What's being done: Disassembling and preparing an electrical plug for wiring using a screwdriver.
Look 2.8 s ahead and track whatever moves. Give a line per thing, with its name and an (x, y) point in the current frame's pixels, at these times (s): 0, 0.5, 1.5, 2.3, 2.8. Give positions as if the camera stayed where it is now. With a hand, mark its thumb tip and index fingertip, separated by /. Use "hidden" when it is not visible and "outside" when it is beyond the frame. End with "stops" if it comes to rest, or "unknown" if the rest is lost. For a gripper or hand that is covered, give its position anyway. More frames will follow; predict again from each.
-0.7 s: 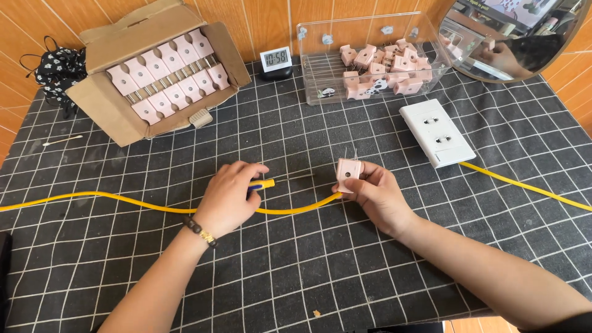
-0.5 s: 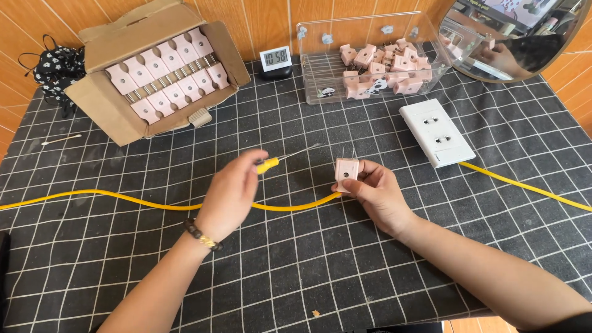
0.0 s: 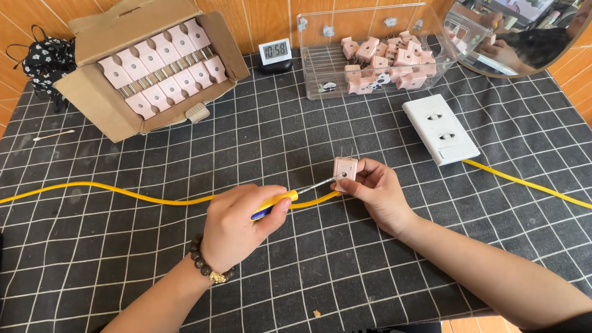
yellow and blue screwdriver: (290, 195) (292, 198) (300, 211) (297, 198) (305, 195)
left hand: (288, 201)/(288, 194) (287, 197)/(289, 195) (306, 221)/(299, 221) (295, 214)/(294, 195) (300, 212)/(297, 209)

